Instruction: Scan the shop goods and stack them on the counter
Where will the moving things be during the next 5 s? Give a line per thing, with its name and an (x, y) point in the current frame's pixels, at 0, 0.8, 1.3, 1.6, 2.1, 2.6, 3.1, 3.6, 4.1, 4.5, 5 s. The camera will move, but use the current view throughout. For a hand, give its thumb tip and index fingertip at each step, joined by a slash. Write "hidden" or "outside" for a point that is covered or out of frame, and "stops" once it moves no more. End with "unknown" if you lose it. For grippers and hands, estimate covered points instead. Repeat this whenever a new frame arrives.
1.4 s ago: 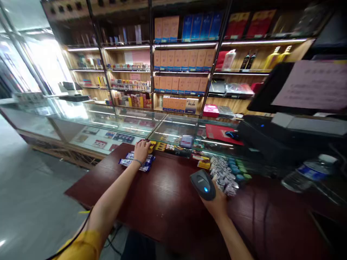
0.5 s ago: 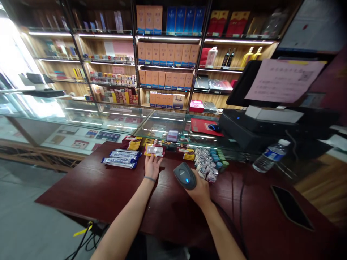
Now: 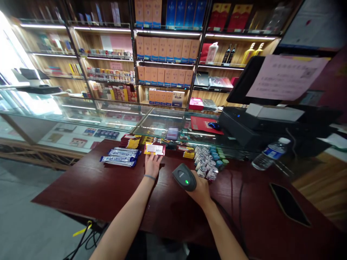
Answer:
gray handheld barcode scanner: (184, 177) (213, 170) (220, 170) (221, 170) (220, 171) (207, 169) (182, 175) (182, 174) (187, 174) (187, 174) (183, 177)
yellow and red snack packet: (155, 149) (172, 143) (188, 147) stops
yellow and red snack packet: hidden hidden hidden hidden hidden (133, 139) (133, 139) (133, 139) (145, 138) (158, 148) (159, 148)
left hand: (154, 152)/(152, 151) (172, 147)/(170, 143) (187, 150)/(186, 146) (189, 147)/(188, 149) (193, 153)/(194, 152) (167, 152)/(168, 148) (133, 146)/(135, 139) (132, 144)/(137, 139) (143, 140)/(141, 139) (158, 152)/(155, 152) (157, 153)/(155, 151)
right hand: (187, 182)/(187, 175) (208, 174)/(215, 167) (214, 173)/(222, 167) (214, 173)/(222, 167) (214, 173)/(221, 167) (203, 174)/(210, 165) (185, 179)/(184, 169) (186, 179)/(185, 169) (189, 179)/(189, 168) (190, 180)/(189, 170) (187, 183)/(186, 176)

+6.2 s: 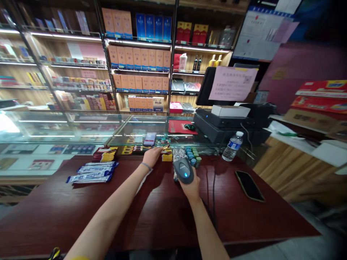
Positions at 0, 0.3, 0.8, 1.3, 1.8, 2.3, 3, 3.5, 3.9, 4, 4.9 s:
gray handheld barcode scanner: (184, 170) (188, 170) (189, 170) (177, 171) (159, 178) (160, 177) (161, 178) (159, 181) (167, 177) (171, 175) (184, 171)
yellow and red snack packet: hidden hidden hidden (104, 153) (104, 153) (104, 154) (128, 156) (128, 156) (133, 153) (136, 150) (165, 150)
left hand: (162, 152)/(164, 149) (165, 156)/(167, 154) (166, 156)/(169, 154) (134, 157)/(136, 151) (101, 159)/(107, 152) (105, 157)/(109, 154) (128, 159)/(127, 162) (128, 161)/(128, 162) (132, 158)/(132, 155) (135, 155)/(135, 152) (164, 154)/(166, 154)
right hand: (180, 175)/(185, 167) (182, 172)/(189, 166) (183, 172)/(190, 166) (172, 176)/(179, 168) (160, 182)/(162, 173) (160, 182)/(162, 173) (163, 184)/(164, 171) (162, 186)/(161, 178) (167, 181)/(168, 173) (170, 179)/(172, 171) (179, 174)/(185, 167)

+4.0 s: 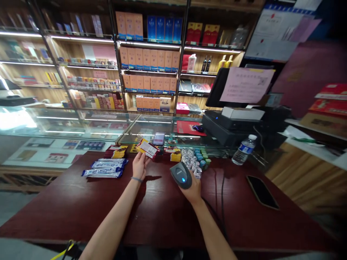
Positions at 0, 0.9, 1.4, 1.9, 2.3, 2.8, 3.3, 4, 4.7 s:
gray handheld barcode scanner: (181, 175) (195, 172) (195, 172) (189, 172) (171, 178) (169, 178) (172, 178) (168, 182) (181, 176)
yellow and red snack packet: (147, 149) (174, 150) stops
yellow and red snack packet: hidden hidden hidden (118, 150) (118, 150) (118, 151) (130, 147) (144, 156) (150, 149)
left hand: (146, 153)/(146, 150) (173, 154)/(175, 154) (173, 155)/(176, 153) (149, 154)/(152, 149) (120, 156)/(123, 149) (117, 155)/(121, 151) (126, 151)/(125, 150) (141, 161)/(140, 161) (147, 152)/(145, 150)
right hand: (180, 179)/(182, 171) (190, 175)/(196, 168) (189, 174)/(197, 166) (184, 175)/(190, 168) (172, 182)/(173, 174) (172, 182)/(171, 174) (174, 182)/(175, 173) (171, 187)/(171, 181) (180, 179)/(182, 171)

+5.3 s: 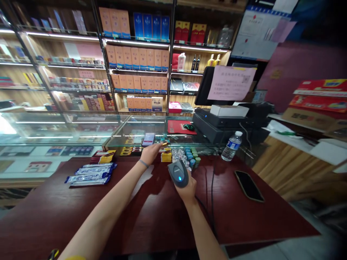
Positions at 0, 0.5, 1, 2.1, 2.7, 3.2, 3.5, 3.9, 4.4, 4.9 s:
gray handheld barcode scanner: (178, 173) (190, 169) (191, 168) (155, 182) (155, 182) (161, 169) (158, 174) (155, 178) (165, 178) (179, 172)
yellow and red snack packet: (160, 145) (164, 149) stops
yellow and red snack packet: hidden hidden (107, 153) (105, 155) (107, 152) (130, 156) (131, 157) (131, 156) (133, 157) (145, 147)
left hand: (159, 149)/(163, 145) (164, 154)/(167, 152) (164, 155)/(168, 152) (104, 162)/(110, 153) (105, 154)/(107, 151) (129, 161)/(126, 162) (130, 162)/(127, 161) (129, 162)/(126, 161) (130, 162)/(127, 160) (142, 149)/(141, 147)
right hand: (176, 176)/(181, 168) (184, 172)/(191, 167) (185, 171)/(192, 167) (158, 185)/(157, 176) (159, 185)/(158, 176) (162, 173)/(164, 165) (158, 178)/(160, 170) (157, 183)/(158, 177) (166, 182)/(166, 173) (178, 177)/(181, 167)

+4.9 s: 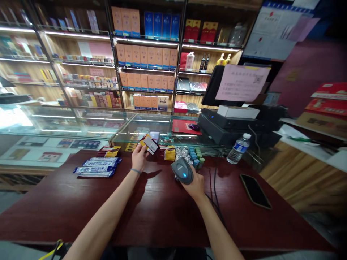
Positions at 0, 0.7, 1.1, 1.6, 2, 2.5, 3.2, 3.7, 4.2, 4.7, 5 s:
gray handheld barcode scanner: (182, 170) (195, 166) (194, 166) (186, 167) (168, 167) (152, 164) (155, 169) (170, 168) (165, 172) (171, 167) (183, 162)
yellow and red snack packet: (149, 144) (170, 144) (169, 147) (167, 149) stops
yellow and red snack packet: hidden hidden hidden (109, 151) (109, 151) (110, 149) (111, 147) (134, 148) (137, 150) (138, 147) (152, 137)
left hand: (146, 145)/(146, 144) (173, 150)/(171, 148) (173, 152)/(171, 149) (154, 155)/(152, 149) (118, 159)/(115, 155) (108, 156)/(113, 148) (113, 150)/(117, 145) (131, 151)/(129, 150) (134, 154)/(133, 152) (135, 151)/(133, 150) (149, 140)/(149, 137)
right hand: (181, 176)/(184, 166) (191, 171)/(196, 163) (190, 171)/(195, 165) (182, 172)/(188, 164) (167, 173)/(170, 166) (152, 170)/(155, 163) (157, 173)/(157, 164) (171, 172)/(172, 163) (167, 177)/(166, 169) (170, 173)/(173, 164) (178, 168)/(184, 158)

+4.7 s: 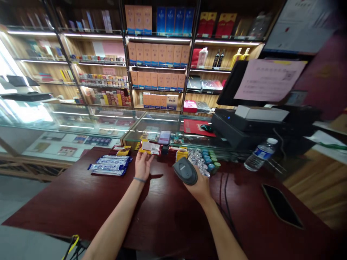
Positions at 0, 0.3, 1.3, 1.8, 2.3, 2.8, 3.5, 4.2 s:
gray handheld barcode scanner: (185, 171) (198, 166) (210, 164) (203, 165) (172, 175) (171, 175) (175, 173) (169, 176)
yellow and red snack packet: (150, 147) (164, 137) (181, 148) (179, 151) stops
yellow and red snack packet: (122, 149) (122, 149) (122, 149) (122, 149) (122, 149) (122, 149) (132, 146) (146, 153)
left hand: (147, 152)/(145, 149) (162, 140)/(161, 137) (182, 155)/(189, 152) (157, 154)/(158, 146) (116, 157)/(120, 151) (122, 152)/(127, 147) (128, 149)/(128, 148) (144, 157)/(142, 158)
right hand: (184, 177)/(187, 167) (193, 172)/(199, 162) (203, 168)/(210, 161) (194, 171)/(203, 162) (169, 181)/(172, 172) (169, 180)/(171, 174) (172, 179)/(176, 170) (170, 183)/(172, 177)

